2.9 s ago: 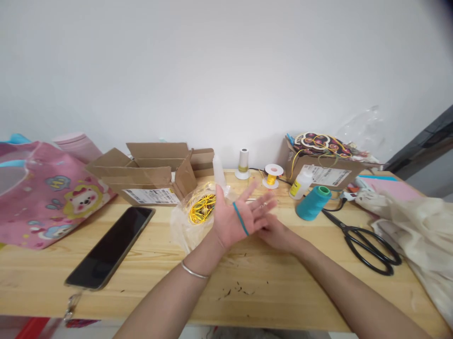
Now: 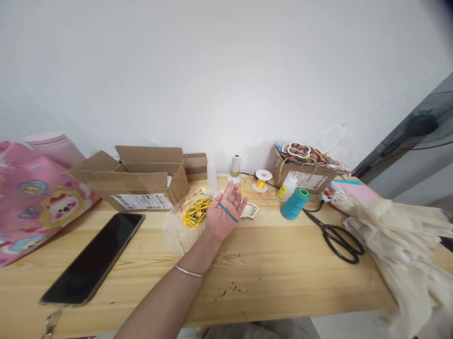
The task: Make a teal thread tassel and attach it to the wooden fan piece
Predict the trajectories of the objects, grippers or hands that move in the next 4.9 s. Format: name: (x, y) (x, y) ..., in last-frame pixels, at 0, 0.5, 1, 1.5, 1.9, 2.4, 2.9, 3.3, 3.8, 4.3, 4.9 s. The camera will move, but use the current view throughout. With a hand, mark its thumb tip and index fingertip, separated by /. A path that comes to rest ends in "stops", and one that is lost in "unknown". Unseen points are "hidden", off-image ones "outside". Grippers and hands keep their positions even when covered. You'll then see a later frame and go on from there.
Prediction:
teal thread bundle: (228, 213) (230, 215) (230, 216) (229, 212) (248, 227) (259, 247) (234, 215) (236, 216) (259, 242) (240, 224) (250, 226)
left hand: (224, 194)/(231, 181) (228, 194)/(238, 180) (223, 190)/(239, 178) (213, 188)/(233, 180) (238, 198)/(263, 200) (258, 213)/(291, 239) (223, 189)/(244, 181) (225, 189)/(246, 187) (252, 207)/(287, 230) (225, 192)/(257, 189) (239, 198)/(264, 201)

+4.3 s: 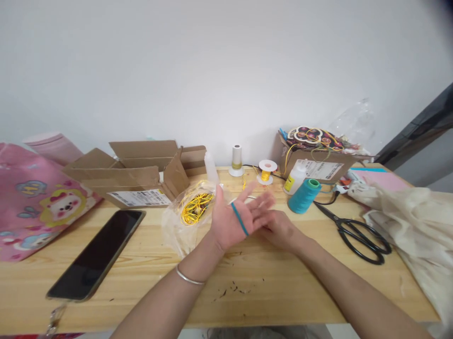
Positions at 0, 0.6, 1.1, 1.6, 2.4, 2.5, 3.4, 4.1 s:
teal thread bundle: (240, 219) (250, 222) (262, 245) (239, 219) (260, 237) (261, 239) (242, 221) (250, 222)
left hand: (221, 185)/(258, 181) (239, 191)/(266, 194) (256, 204)/(299, 237) (219, 185)/(257, 180) (251, 199)/(289, 219) (254, 200)/(295, 227) (226, 185)/(264, 184) (243, 191)/(267, 196)
right hand: (252, 223)/(249, 223) (257, 228)/(255, 228) (261, 216)/(261, 217) (250, 227)/(247, 229) (263, 216)/(258, 216) (264, 213)/(259, 213) unknown

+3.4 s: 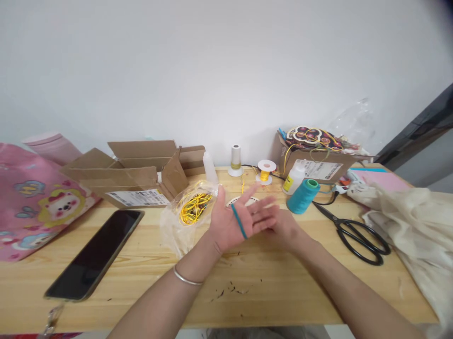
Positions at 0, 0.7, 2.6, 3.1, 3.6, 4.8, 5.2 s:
teal thread bundle: (239, 221) (248, 223) (227, 209) (225, 209) (238, 216) (233, 218) (226, 207)
left hand: (224, 186)/(261, 185) (241, 192)/(265, 197) (216, 184)/(229, 173) (213, 183)/(229, 170) (222, 185)/(252, 185) (213, 184)/(251, 180) (205, 181)/(231, 174)

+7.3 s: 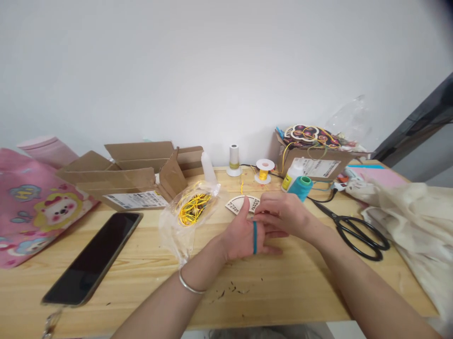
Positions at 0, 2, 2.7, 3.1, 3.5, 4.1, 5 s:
teal thread bundle: (255, 237) (229, 218) (246, 223) (254, 238) (234, 217) (244, 220) (236, 217)
left hand: (246, 198)/(286, 221) (220, 187)/(243, 174) (235, 190)/(264, 194) (244, 198)/(290, 225) (210, 185)/(249, 176) (232, 189)/(260, 190) (214, 185)/(252, 178)
right hand: (253, 217)/(257, 218) (239, 213)/(225, 212) (249, 221)/(248, 220) (253, 210)/(253, 211) (247, 219)/(244, 222) (252, 217)/(248, 217) (250, 222)/(244, 223)

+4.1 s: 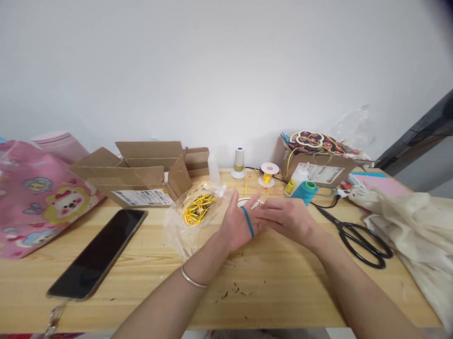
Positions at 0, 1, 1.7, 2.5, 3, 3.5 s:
teal thread bundle: (249, 221) (241, 218) (256, 229) (253, 238) (230, 207) (257, 228)
left hand: (238, 191)/(265, 192) (221, 185)/(259, 180) (246, 194)/(280, 207) (245, 195)/(298, 225) (211, 182)/(233, 174) (249, 195)/(275, 213)
right hand: (258, 219)/(253, 218) (254, 224)/(248, 225) (259, 217)/(257, 218) (260, 214)/(259, 220) (254, 227)/(256, 232) (255, 224)/(259, 221)

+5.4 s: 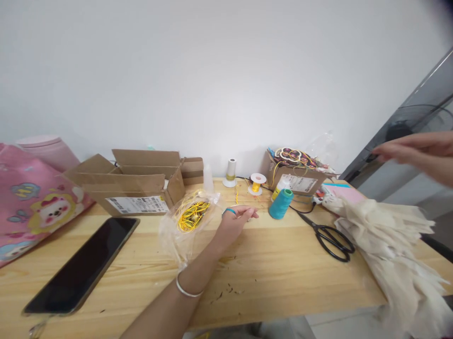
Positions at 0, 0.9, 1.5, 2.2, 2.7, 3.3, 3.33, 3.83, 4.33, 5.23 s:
teal thread bundle: (230, 212) (240, 222) (257, 244) (248, 247) (227, 217) (243, 225) (246, 228) (251, 240) (235, 224) (228, 214)
left hand: (254, 208)/(259, 210) (229, 195)/(253, 196) (247, 210)/(283, 233) (254, 214)/(287, 245) (222, 191)/(239, 182) (229, 196)/(258, 201) (233, 198)/(263, 205) (241, 205)/(282, 228) (216, 192)/(252, 189) (210, 189)/(236, 184)
right hand: (359, 156)/(349, 156) (262, 220)/(260, 226) (254, 217)/(249, 217) (242, 223)/(243, 229) (241, 226)/(236, 231) (251, 225)/(248, 230) (251, 224)/(249, 229) (252, 219)/(250, 221) (241, 233)/(239, 236) (252, 231)/(253, 237)

